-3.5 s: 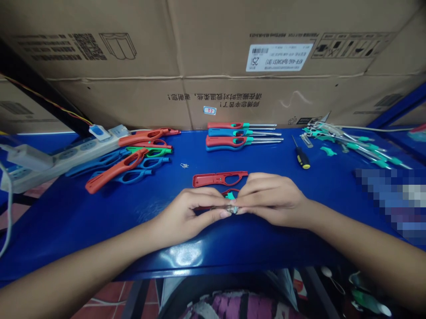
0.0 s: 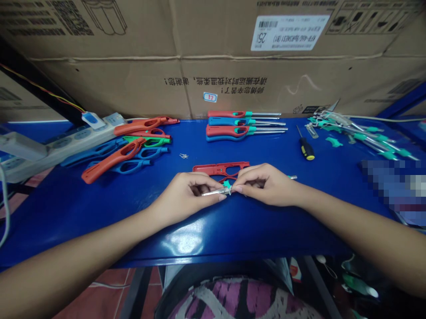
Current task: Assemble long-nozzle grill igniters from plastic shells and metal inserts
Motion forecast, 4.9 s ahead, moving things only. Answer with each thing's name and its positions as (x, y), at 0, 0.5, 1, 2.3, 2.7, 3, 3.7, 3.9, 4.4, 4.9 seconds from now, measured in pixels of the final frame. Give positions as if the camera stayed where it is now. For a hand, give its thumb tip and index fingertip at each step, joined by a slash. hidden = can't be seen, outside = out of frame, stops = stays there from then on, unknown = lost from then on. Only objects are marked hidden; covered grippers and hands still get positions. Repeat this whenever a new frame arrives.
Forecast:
clear gas tank insert: (215, 192) (216, 192) (217, 189) (215, 189) (216, 188) (222, 187) (210, 189) stops
left hand: (227, 197)/(226, 192) (228, 196)/(228, 190) (226, 194)/(227, 187) (227, 193)/(226, 188) (227, 192)/(227, 186) (228, 190)/(228, 185) (218, 194)/(216, 191) (216, 195)/(215, 187) (215, 193)/(218, 191) (216, 193)/(218, 190)
right hand: (235, 190)/(233, 195) (234, 189)/(233, 195) (233, 187)/(235, 186) (230, 186)/(233, 186) (230, 186)/(233, 185) (230, 186)/(233, 185) (235, 171)/(236, 177) (235, 171)/(236, 177) (236, 195)/(220, 185) (241, 200)/(223, 195)

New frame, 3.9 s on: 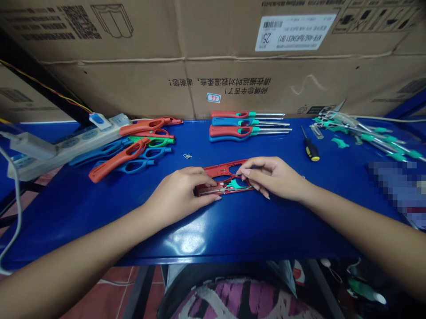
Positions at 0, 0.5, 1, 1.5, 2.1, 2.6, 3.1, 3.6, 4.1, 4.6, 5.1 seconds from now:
clear gas tank insert: (212, 190) (214, 189) (213, 189) (212, 189) (220, 190) hidden hidden hidden hidden hidden hidden
left hand: (220, 196)/(218, 187) (218, 194)/(221, 191) (219, 193)/(221, 190) (220, 192)/(221, 190) (222, 200)/(234, 191) stops
right hand: (239, 171)/(240, 178) (240, 196)/(224, 186) (244, 201)/(226, 195) (245, 207)/(226, 192) (250, 191)/(249, 191) (251, 188)/(248, 191) (250, 191)/(247, 193) stops

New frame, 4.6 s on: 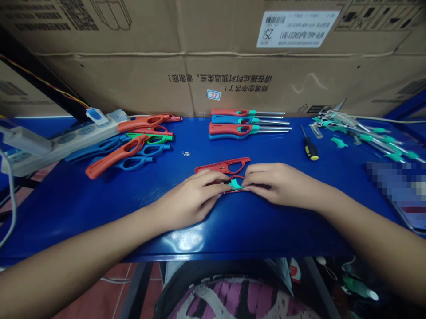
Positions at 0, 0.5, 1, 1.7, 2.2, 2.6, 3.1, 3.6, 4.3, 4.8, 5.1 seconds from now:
red igniter body with metal nozzle and green trigger: (234, 186) (233, 187) (233, 186) (231, 187) (231, 189) (230, 189) (230, 189) (230, 183) (232, 187) (229, 177) (226, 183)
red plastic shell cover half: (222, 167) (222, 167) (223, 167) (229, 165) (229, 181) (228, 184) (228, 185) (229, 180) (231, 184) (228, 175) (224, 181)
left hand: (221, 196)/(235, 190) (222, 194)/(235, 191) (223, 193)/(233, 187) (214, 179)/(225, 164) (217, 190)/(223, 178) (215, 195)/(219, 185) (216, 196)/(220, 187) (221, 191)/(223, 184) (225, 198)/(221, 191) (220, 187)/(219, 183) (222, 192)/(223, 184)
right hand: (247, 188)/(245, 192) (246, 189)/(245, 192) (249, 177)/(238, 177) (249, 163)/(252, 162) (246, 189)/(235, 173) (243, 193)/(233, 178) (243, 192)/(235, 177) (246, 186)/(245, 181) (244, 192)/(236, 184) (252, 179)/(250, 177) (251, 180)/(247, 179)

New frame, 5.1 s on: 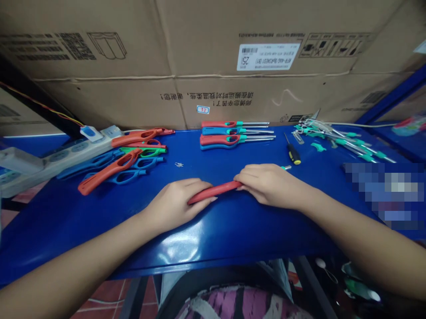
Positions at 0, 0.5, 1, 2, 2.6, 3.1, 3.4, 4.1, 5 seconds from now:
red igniter body with metal nozzle and green trigger: (217, 191) (211, 172) (210, 173) (215, 188) (212, 190) (217, 185) (220, 182) (228, 189) (226, 193)
red plastic shell cover half: (216, 189) (210, 170) (210, 172) (214, 186) (211, 188) (216, 183) (219, 181) (227, 188) (226, 192)
black and yellow screwdriver: (293, 153) (293, 153) (293, 153) (293, 153) (293, 153) (293, 153) (293, 153) (272, 131) (200, 150)
left hand: (214, 200)/(215, 192) (204, 183)/(206, 177) (204, 185)/(206, 175) (216, 200)/(214, 197) (215, 201)/(213, 201) (213, 195)/(215, 185) (209, 191)/(209, 180) (211, 199)/(218, 187) (214, 206)/(219, 190)
right hand: (240, 186)/(238, 186) (260, 164)/(255, 147) (255, 167)/(252, 164) (249, 182)/(241, 182) (247, 183)/(240, 183) (243, 181)/(241, 178) (248, 181)/(254, 176) (265, 131)/(257, 127) (200, 149)/(194, 149)

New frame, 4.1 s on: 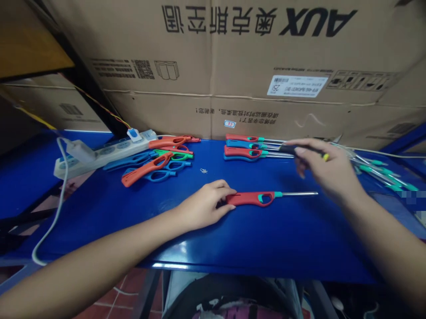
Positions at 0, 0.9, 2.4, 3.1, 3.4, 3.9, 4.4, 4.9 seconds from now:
red igniter body with metal nozzle and green trigger: (252, 198) (249, 202) (260, 200) stops
red plastic shell cover half: (250, 198) (248, 201) (260, 199) stops
black and yellow screwdriver: (300, 151) (232, 160) (276, 180) (262, 179) (282, 167) (268, 175) (260, 176) (262, 183)
left hand: (234, 206)/(241, 195) (237, 213)/(241, 199) (244, 216)/(245, 216) (246, 222)/(244, 222) (245, 218)/(246, 194) (243, 212)/(247, 197) (242, 211)/(242, 202) (243, 210)/(243, 204)
right hand: (293, 150)/(284, 145) (231, 159)/(224, 158) (268, 163)/(266, 176) (251, 197)/(256, 158) (265, 180)/(284, 144) (254, 189)/(267, 155) (251, 192)/(255, 157) (250, 193)/(253, 163)

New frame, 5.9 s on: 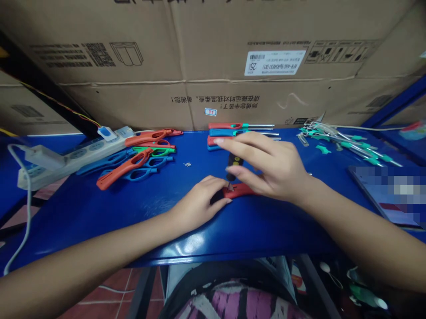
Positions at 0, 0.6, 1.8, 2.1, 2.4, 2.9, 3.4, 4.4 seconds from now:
black and yellow screwdriver: (234, 163) (247, 158) (253, 160) (253, 164) (251, 161) (241, 156) (247, 165) (243, 159)
left hand: (230, 200)/(232, 194) (236, 197)/(239, 192) stops
right hand: (231, 171)/(216, 146) (244, 158)/(232, 135) (241, 164)/(236, 143) (242, 168)/(232, 147) (237, 172)/(232, 145) (248, 158)/(228, 136) (242, 169)/(229, 150) (253, 159)/(229, 140)

